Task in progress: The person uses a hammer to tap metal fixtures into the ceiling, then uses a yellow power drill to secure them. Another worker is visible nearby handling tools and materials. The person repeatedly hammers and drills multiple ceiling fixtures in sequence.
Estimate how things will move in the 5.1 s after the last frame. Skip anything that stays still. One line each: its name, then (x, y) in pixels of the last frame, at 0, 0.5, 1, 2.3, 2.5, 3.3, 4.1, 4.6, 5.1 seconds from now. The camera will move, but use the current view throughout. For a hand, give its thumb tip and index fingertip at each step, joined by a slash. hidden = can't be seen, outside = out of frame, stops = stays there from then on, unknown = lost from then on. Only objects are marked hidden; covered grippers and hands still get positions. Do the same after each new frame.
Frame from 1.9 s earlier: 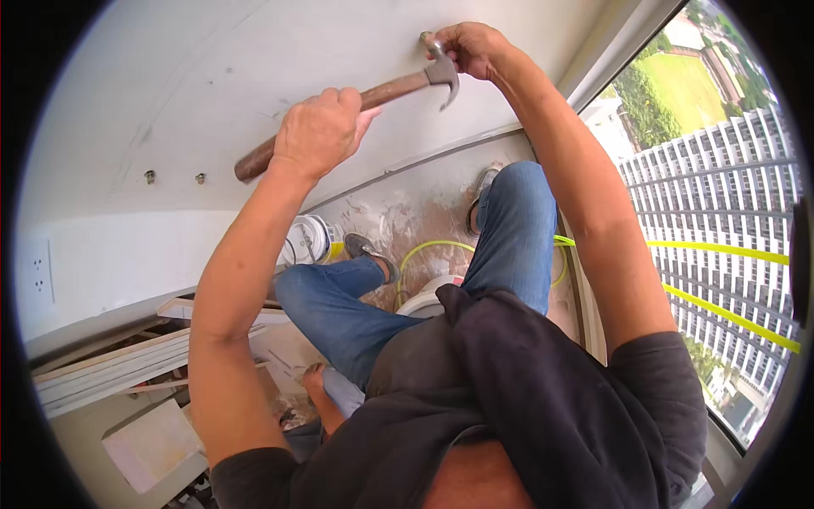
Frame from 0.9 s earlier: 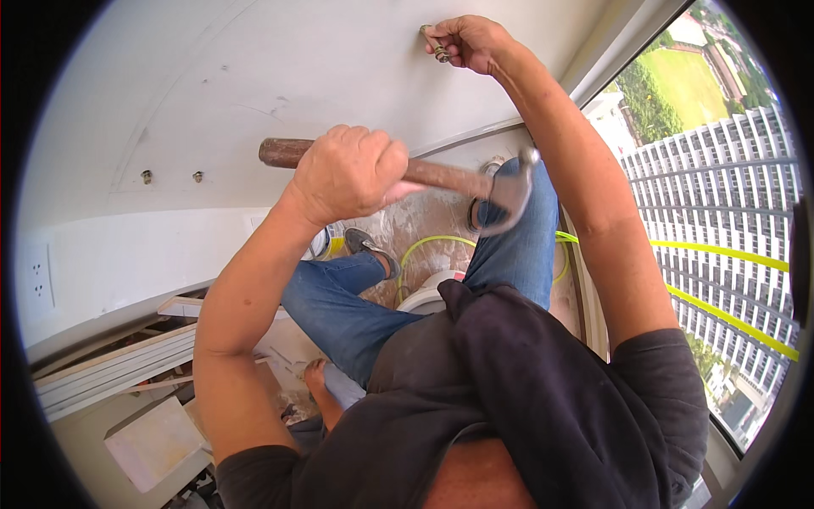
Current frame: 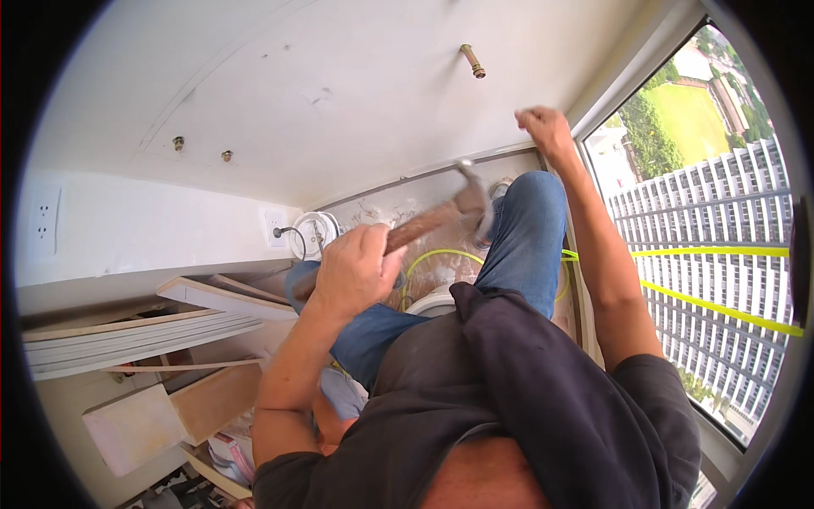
claw hammer with wooden handle: (401, 237) (410, 123) (465, 142) (431, 157) (404, 176) (368, 210) (355, 247) (322, 297) (320, 280)
brass sleeve anchor bolt: (473, 61) (473, 61) (473, 61) (473, 61) (473, 61) (469, 61) (464, 52) (463, 59) (493, 123)
left hand: (402, 249)/(374, 232) (399, 138)/(363, 126) (429, 159)/(395, 138) (408, 173)/(375, 164) (386, 193)/(355, 185) (373, 227)/(342, 224) (357, 264)/(334, 271) (337, 301)/(322, 314) (335, 292)/(324, 307)
right hand: (515, 115)/(522, 118) (548, 186)/(561, 186) (545, 183)/(558, 187) (536, 161)/(545, 170) (499, 70)/(496, 88) (467, 53)/(466, 60) (454, 53)/(464, 62) (469, 67)/(464, 74) (495, 143)/(496, 146)

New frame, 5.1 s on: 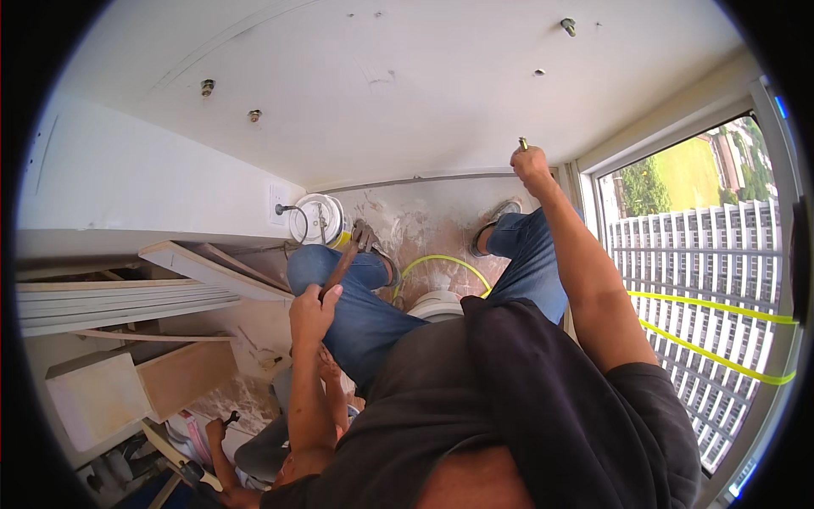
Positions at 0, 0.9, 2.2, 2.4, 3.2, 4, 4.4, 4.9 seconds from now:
claw hammer with wooden handle: (337, 274) (326, 293) (307, 234) (298, 246) (303, 231) stops
brass sleeve anchor bolt: (524, 146) (457, 150) hidden hidden hidden hidden hidden hidden
yellow corded power drill: hidden (307, 364) (307, 364) (307, 364) (328, 358) (305, 362) (309, 387) (549, 330)
left hand: (339, 286)/(322, 300) (336, 288)/(320, 300) (327, 235)/(319, 242) (318, 240)/(311, 248) (373, 360)/(354, 368) (339, 372)/(334, 376) (365, 447)/(323, 418) (451, 366)/(463, 317)
right hand: (516, 164)/(517, 167) (454, 161)/(455, 165) (321, 255)/(316, 243) (316, 259)/(311, 248) (312, 261)/(306, 251) (311, 256)/(315, 247) (311, 273)/(321, 260) (528, 236)/(477, 230)

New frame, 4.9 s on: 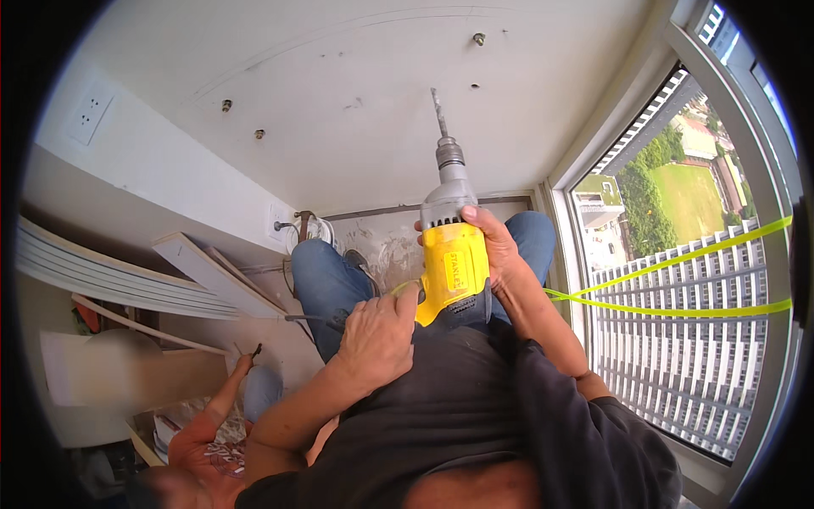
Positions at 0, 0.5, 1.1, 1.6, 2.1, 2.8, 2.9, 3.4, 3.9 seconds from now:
yellow corded power drill: (453, 248) (493, 225) (487, 220) (493, 205) (494, 204) (499, 194) (502, 189) (503, 194) (496, 206)
left hand: (406, 341)/(411, 284) (443, 308)/(444, 268) (446, 302)/(445, 266) (444, 279)/(447, 251) (451, 284)/(448, 259) (447, 283)/(441, 256) (454, 284)/(449, 254) (481, 291)/(472, 262) (470, 289)/(463, 261)
right hand: (466, 208)/(428, 212) (498, 194)/(469, 197) (497, 189)/(469, 192) (511, 176)/(468, 181) (502, 174)/(467, 182) (499, 163)/(466, 176) (503, 160)/(470, 173) (507, 165)/(483, 179) (499, 183)/(473, 194)

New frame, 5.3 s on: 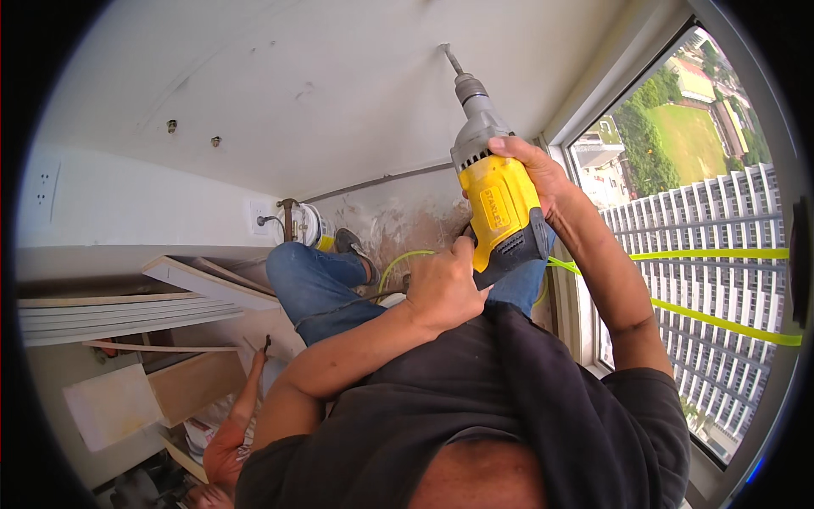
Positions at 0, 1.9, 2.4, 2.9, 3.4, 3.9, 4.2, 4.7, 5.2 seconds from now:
yellow corded power drill: (497, 188) (489, 198) (471, 183) (490, 193) (458, 196) (479, 192) (476, 193) (482, 194) (452, 190)
left hand: (486, 287)/(467, 252) (477, 277)/(459, 247) (456, 287)/(434, 250) (477, 287)/(459, 253) (443, 282)/(424, 251) (458, 284)/(441, 248) (459, 281)/(439, 247) (467, 281)/(447, 249) (431, 282)/(413, 248)
right hand: (491, 138)/(465, 154) (488, 161)/(464, 172) (471, 129)/(448, 146) (493, 148)/(462, 161) (459, 151)/(442, 166) (483, 148)/(451, 160) (480, 143)/(451, 155) (483, 149)/(454, 158) (455, 138)/(439, 148)

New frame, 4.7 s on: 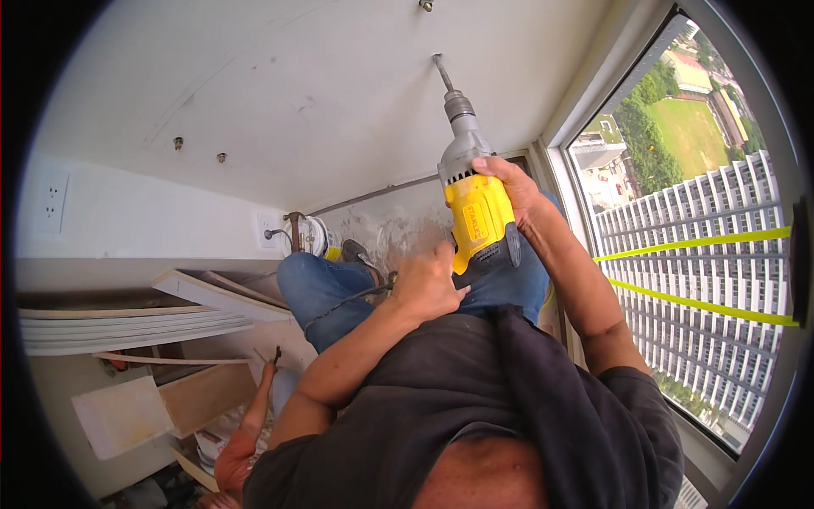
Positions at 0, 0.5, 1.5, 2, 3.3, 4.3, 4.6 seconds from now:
yellow corded power drill: (477, 204) (449, 202) (475, 240) (389, 293) (300, 356) (338, 338) (322, 340)
left hand: (467, 287)/(447, 258) (432, 290)/(413, 257) (462, 317)/(442, 286) (384, 358)/(372, 294) (296, 345)/(297, 348) (331, 327)/(333, 348) (328, 333)/(327, 350)
right hand: (474, 161)/(448, 171) (447, 152)/(433, 163) (488, 197)/(455, 204) (411, 251)/(383, 251) (294, 308)/(274, 285) (295, 306)/(288, 294) (295, 305)/(287, 293)

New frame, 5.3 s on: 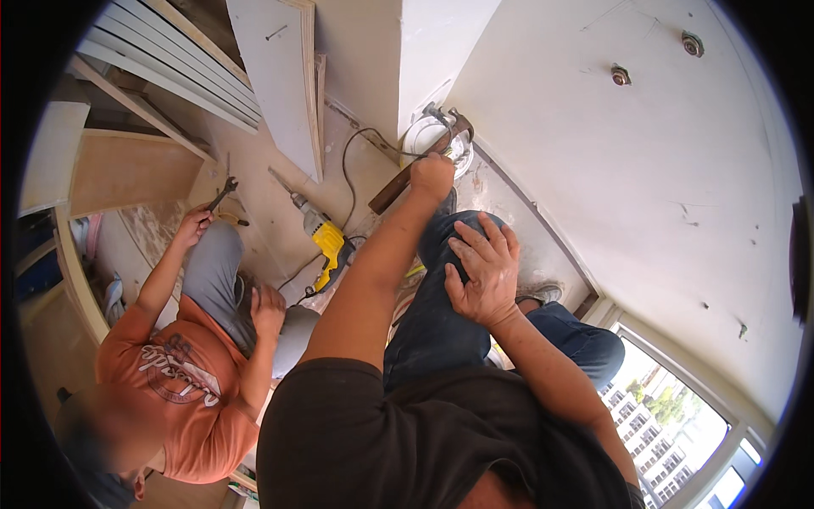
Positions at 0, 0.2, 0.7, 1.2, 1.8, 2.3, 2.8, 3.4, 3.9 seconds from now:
brass sleeve anchor bolt: hidden hidden (446, 162) (499, 267) (579, 364) (583, 383) (587, 372) (649, 320) (696, 294)
left hand: (443, 167)/(439, 167) (442, 167)/(438, 169) (435, 171)/(431, 174) (495, 281)/(483, 277) (564, 378)/(563, 372) (564, 390)/(565, 386) (567, 385)/(569, 383) (506, 264)/(504, 240) (490, 249)/(484, 230)
right hand: (451, 268)/(454, 243) (451, 269)/(455, 242) (454, 268)/(456, 243) (526, 280)/(508, 260) (577, 370)/(572, 366) (587, 391)/(584, 384) (597, 368)/(588, 362) (652, 319)/(646, 313) (695, 296)/(690, 288)

